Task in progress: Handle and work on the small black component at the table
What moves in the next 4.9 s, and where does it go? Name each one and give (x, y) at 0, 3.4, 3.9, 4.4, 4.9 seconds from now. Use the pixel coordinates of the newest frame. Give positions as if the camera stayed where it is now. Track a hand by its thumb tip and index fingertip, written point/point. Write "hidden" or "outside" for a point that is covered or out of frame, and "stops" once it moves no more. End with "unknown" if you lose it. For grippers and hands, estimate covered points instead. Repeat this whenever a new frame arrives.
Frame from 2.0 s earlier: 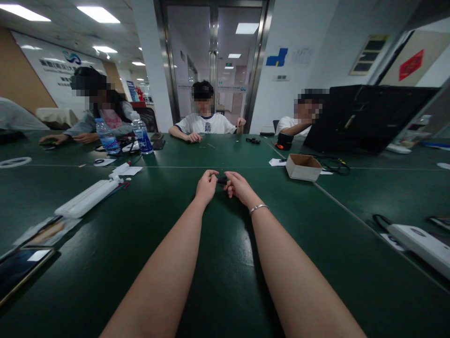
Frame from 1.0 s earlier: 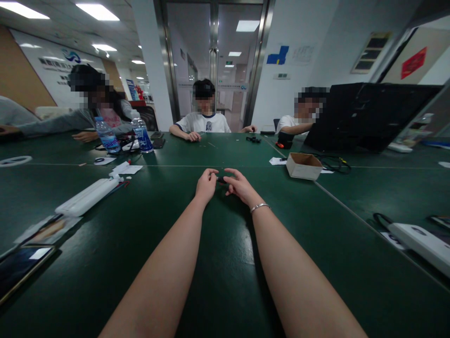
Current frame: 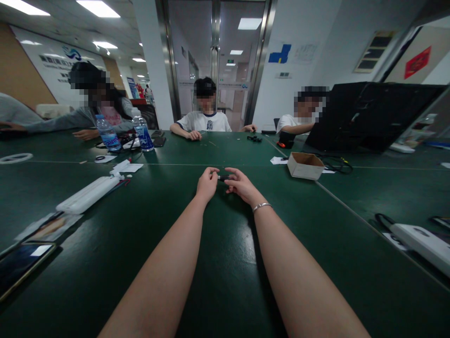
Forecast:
small black component: (222, 178) (225, 189) stops
right hand: (223, 179)/(224, 170) (219, 197)/(219, 192) (220, 195)/(221, 191) (216, 194)/(218, 188) (219, 194)/(218, 188)

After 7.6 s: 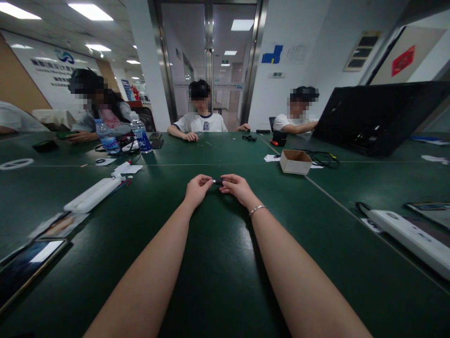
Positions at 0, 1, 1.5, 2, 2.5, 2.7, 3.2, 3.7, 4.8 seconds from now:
left hand: (213, 181)/(212, 180) (213, 179)/(212, 182) (212, 178)/(211, 185) (210, 177)/(209, 191) (210, 176)/(208, 189) (211, 177)/(209, 187) (211, 178)/(211, 180) stops

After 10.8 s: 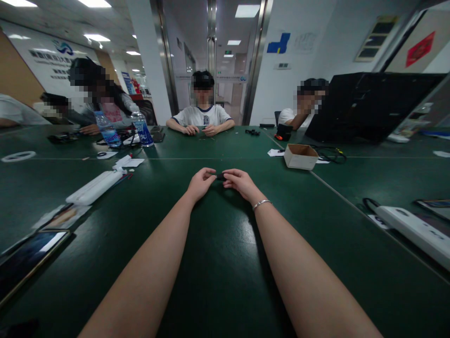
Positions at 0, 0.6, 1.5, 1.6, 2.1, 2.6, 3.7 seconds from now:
left hand: (215, 177)/(215, 173) (215, 180)/(216, 171) (216, 180)/(215, 169) (216, 179)/(215, 169) (216, 178)/(216, 171) (216, 176)/(215, 169) (250, 181)/(254, 170)

